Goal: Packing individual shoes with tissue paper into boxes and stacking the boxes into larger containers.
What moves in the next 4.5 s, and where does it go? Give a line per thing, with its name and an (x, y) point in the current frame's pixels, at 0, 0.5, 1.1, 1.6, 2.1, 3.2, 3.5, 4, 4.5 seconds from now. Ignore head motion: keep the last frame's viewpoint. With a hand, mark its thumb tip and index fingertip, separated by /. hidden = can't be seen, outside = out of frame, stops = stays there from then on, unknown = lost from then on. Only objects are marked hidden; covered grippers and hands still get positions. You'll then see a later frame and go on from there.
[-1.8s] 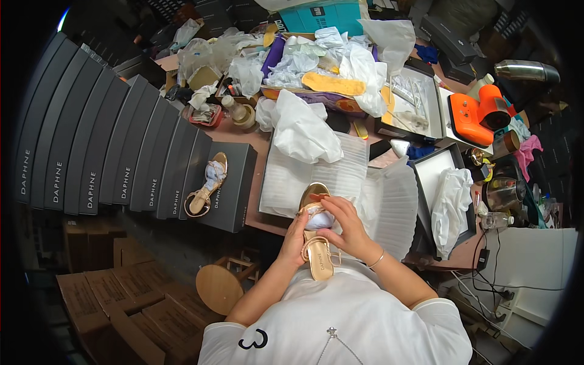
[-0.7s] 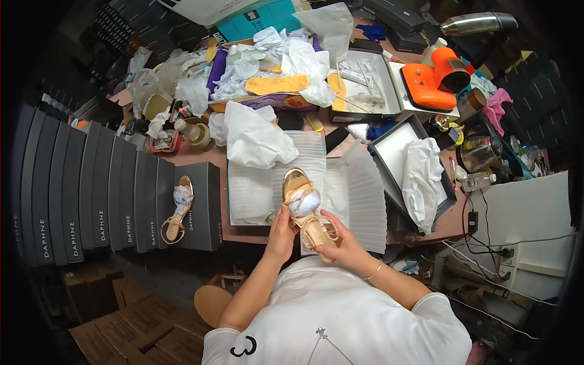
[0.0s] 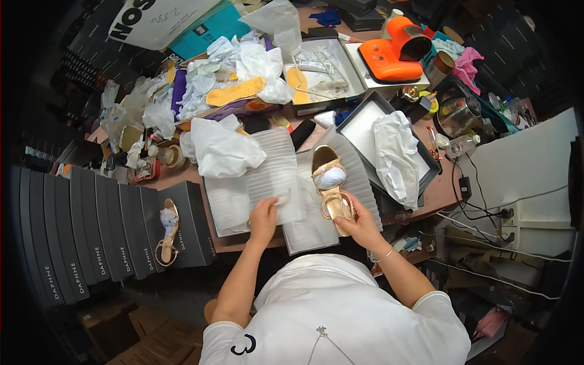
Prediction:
gold strappy sandal: (332, 189) (335, 185) (303, 236) (341, 228) (303, 221) (250, 223) (242, 217) (236, 217) (206, 221)
small crumpled cloth: (282, 196) (305, 214) hidden hidden hidden hidden hidden hidden hidden
white ribbed foam sheet: (275, 175) (269, 186) stops
left hand: (274, 207)/(273, 198) (302, 202)/(306, 197) (295, 236)/(290, 229) (295, 209)/(290, 193) (236, 221)/(236, 213) (246, 222)/(241, 211) (243, 232)/(237, 226) (228, 223)/(235, 218) (208, 223)/(213, 215)
right hand: (336, 219)/(340, 192) (337, 215)/(343, 189) (319, 238)/(311, 206) (364, 234)/(359, 218) (327, 227)/(319, 208) (266, 230)/(271, 214) (255, 222)/(260, 208) (250, 223)/(254, 206) (238, 220)/(237, 212)

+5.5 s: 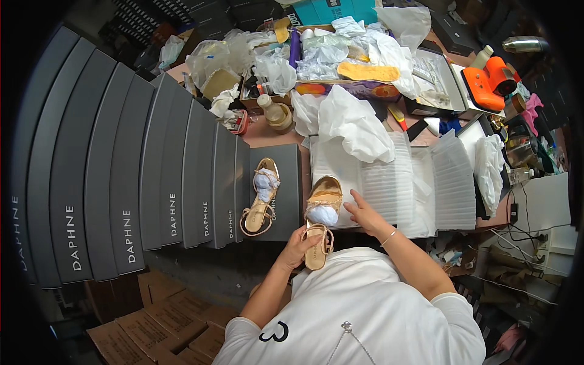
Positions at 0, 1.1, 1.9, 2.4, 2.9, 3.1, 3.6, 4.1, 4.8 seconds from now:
gold strappy sandal: (321, 222) (321, 216) (457, 195) (484, 203) stops
tissue-wrapped sandal: (489, 172) (489, 172) (489, 172) (485, 167) (423, 195) (416, 205) (399, 205) (448, 205) (419, 180)
white ribbed foam sheet: (390, 182) (390, 182) (390, 182) (390, 182) (390, 182) (390, 182) (390, 182) (390, 182) (399, 173)
left hand: (320, 237)/(323, 230) (306, 231)/(311, 222) (406, 217)/(407, 213) (420, 212)/(420, 209) (418, 189)/(416, 186) (398, 197)/(398, 187) (388, 202)/(390, 188) (405, 217)/(406, 198) (369, 197)/(369, 187)
right hand: (345, 204)/(352, 193) (334, 214)/(336, 199) (414, 216)/(418, 197) (487, 182)/(491, 174) (432, 207)/(427, 204) (437, 214)/(433, 206) (394, 268)/(398, 257) (443, 217)/(445, 204) (426, 196)/(435, 173)

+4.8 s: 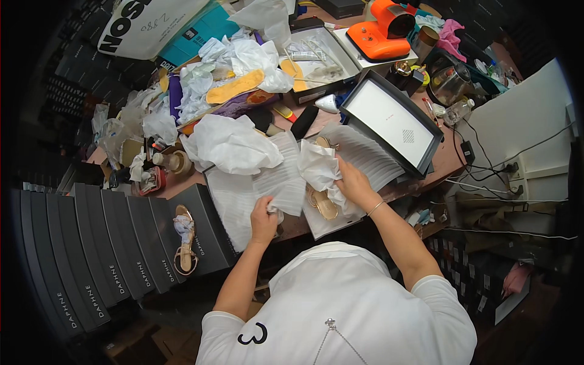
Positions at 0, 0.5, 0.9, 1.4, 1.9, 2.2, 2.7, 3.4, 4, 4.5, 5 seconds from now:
tissue-wrapped sandal: (321, 170) (317, 165) (313, 174) (308, 174) (308, 169) hidden hidden hidden hidden hidden hidden
small crumpled cloth: (276, 214) (280, 255) (275, 239) (270, 220) (266, 201) (286, 217) (289, 221) (294, 227) hidden hidden outside
gray shoebox base: (327, 193) (327, 193) (327, 193) (327, 193) (327, 193) (327, 193) (327, 193) (319, 190) (349, 204) (449, 338) outside
gray Daphne shoebox lid: (391, 122) (391, 122) (391, 122) (391, 122) (391, 122) (391, 122) (389, 120) (317, 185) (339, 200) (448, 328) outside
white ribbed foam sheet: (367, 155) (367, 155) (367, 155) (367, 155) (325, 151) (313, 175) (316, 168) hidden hidden hidden hidden
white ribbed foam sheet: (280, 178) (275, 187) (275, 187) (275, 187) (236, 190) (243, 194) (243, 194) (243, 194) hidden hidden hidden
left hand: (276, 206)/(272, 197) (287, 254)/(286, 249) (322, 204)/(324, 198) (324, 216)/(328, 209) (256, 183)/(251, 178) (289, 194)/(285, 191) (304, 180)/(299, 184) (296, 200)/(297, 203) (304, 213)/(314, 209) (430, 310)/(427, 307) outside
right hand: (337, 181)/(338, 155) (340, 181)/(331, 153) (332, 189)/(315, 162) (323, 183)/(315, 168) (324, 180)/(329, 148) (353, 161)/(357, 138) (416, 146)/(433, 129) (337, 185)/(342, 175) (359, 249)/(387, 210) outside/(439, 364) outside

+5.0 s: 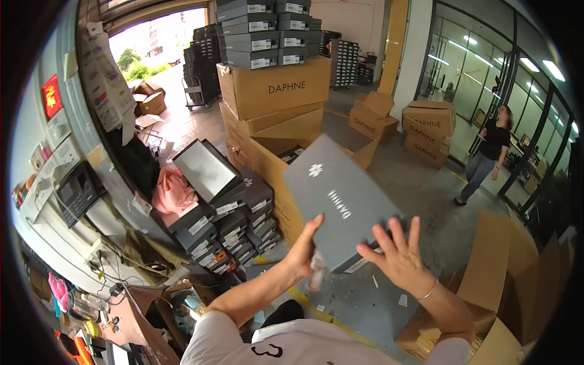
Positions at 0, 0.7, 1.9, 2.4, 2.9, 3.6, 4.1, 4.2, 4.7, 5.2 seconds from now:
small crumpled cloth: (317, 270) (334, 163) (318, 154) (333, 179) (328, 167) (320, 247) (311, 340) (304, 353) outside outside
gray shoebox base: (345, 208) (390, 25) hidden hidden hidden hidden hidden hidden hidden hidden
gray Daphne shoebox lid: (339, 200) (382, 15) hidden hidden hidden hidden hidden hidden hidden hidden
gray shoebox base: hidden hidden (319, 132) (320, 175) (300, 166) (285, 178) (227, 331) (201, 361) outside outside
gray Daphne shoebox lid: hidden hidden hidden hidden hidden (261, 179) (190, 335) (166, 360) outside outside
left hand: (319, 215)/(339, 219) (335, 153)/(343, 158) (303, 156)/(306, 157) (320, 185)/(321, 183) (320, 169)/(317, 171) (309, 253)/(312, 251) (313, 350)/(309, 347) (307, 364)/(302, 362) outside outside
right hand: (374, 249)/(358, 241) (411, 48)/(434, 28) (302, 46)/(297, 41) (313, 181)/(309, 180) (314, 162)/(311, 159) (299, 131)/(287, 124) (218, 312)/(199, 314) (193, 344)/(174, 343) outside outside

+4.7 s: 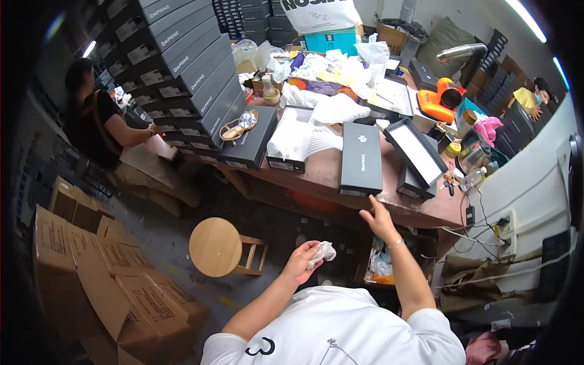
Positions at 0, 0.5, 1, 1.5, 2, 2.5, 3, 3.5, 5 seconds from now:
small crumpled cloth: (322, 253) (374, 171) (382, 166) (382, 166) (382, 166) hidden hidden hidden hidden
gray shoebox base: (361, 162) (361, 162) (357, 168) (356, 158) (356, 163) (361, 135) stops
gray Daphne shoebox lid: (361, 156) (361, 156) (356, 170) (388, 127) (431, 160) stops
white ribbed foam sheet: hidden hidden hidden (357, 148) (357, 148) (384, 150) (385, 157) (385, 157) (323, 137)
tissue-wrapped sandal: hidden hidden hidden hidden hidden (358, 137) (357, 142) (372, 129) (389, 132)
left hand: (317, 245)/(318, 243) (335, 179)/(337, 178) (341, 176)/(340, 180) (333, 155)/(334, 158) (353, 173)/(344, 169) (368, 162)/(370, 155) (352, 194)/(353, 190) (358, 156)/(359, 158) (343, 141)/(335, 140)
right hand: (362, 214)/(371, 196) (380, 175)/(378, 173) (373, 180)/(377, 181) (395, 141)/(398, 134) (386, 167)/(384, 163) (394, 155)/(392, 156) (364, 156)/(366, 141) (372, 139)/(369, 130) (364, 164)/(358, 147)

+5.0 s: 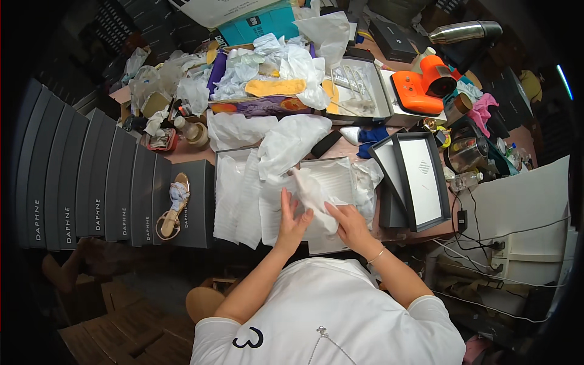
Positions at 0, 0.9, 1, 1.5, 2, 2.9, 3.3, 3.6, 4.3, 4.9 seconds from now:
white ribbed foam sheet: (278, 208) (295, 198) stops
gold strappy sandal: (315, 201) (289, 193) (288, 196) (288, 209) (338, 205) (323, 228) (309, 247) (308, 247) (297, 239) (281, 266)
white tissue shoe wrapper: (315, 199) (300, 195) (301, 198) (297, 214) (339, 217) (338, 193) stops
left hand: (307, 207)/(294, 192) (249, 184)/(261, 174) (249, 186)/(261, 176) (249, 186)/(262, 179) (295, 221)/(300, 214) (323, 194)/(334, 202) (310, 224)/(319, 224) (308, 225)/(317, 226) (298, 218)/(309, 216) (280, 246)/(294, 246)
right hand: (338, 222)/(327, 205) (327, 222)/(333, 207) (334, 219)/(341, 208) (346, 225)/(331, 227) (362, 231)/(359, 216) (362, 234)/(359, 222) (324, 239)/(323, 228) (323, 239)/(322, 228) (345, 150)/(343, 144) (348, 152)/(345, 144)

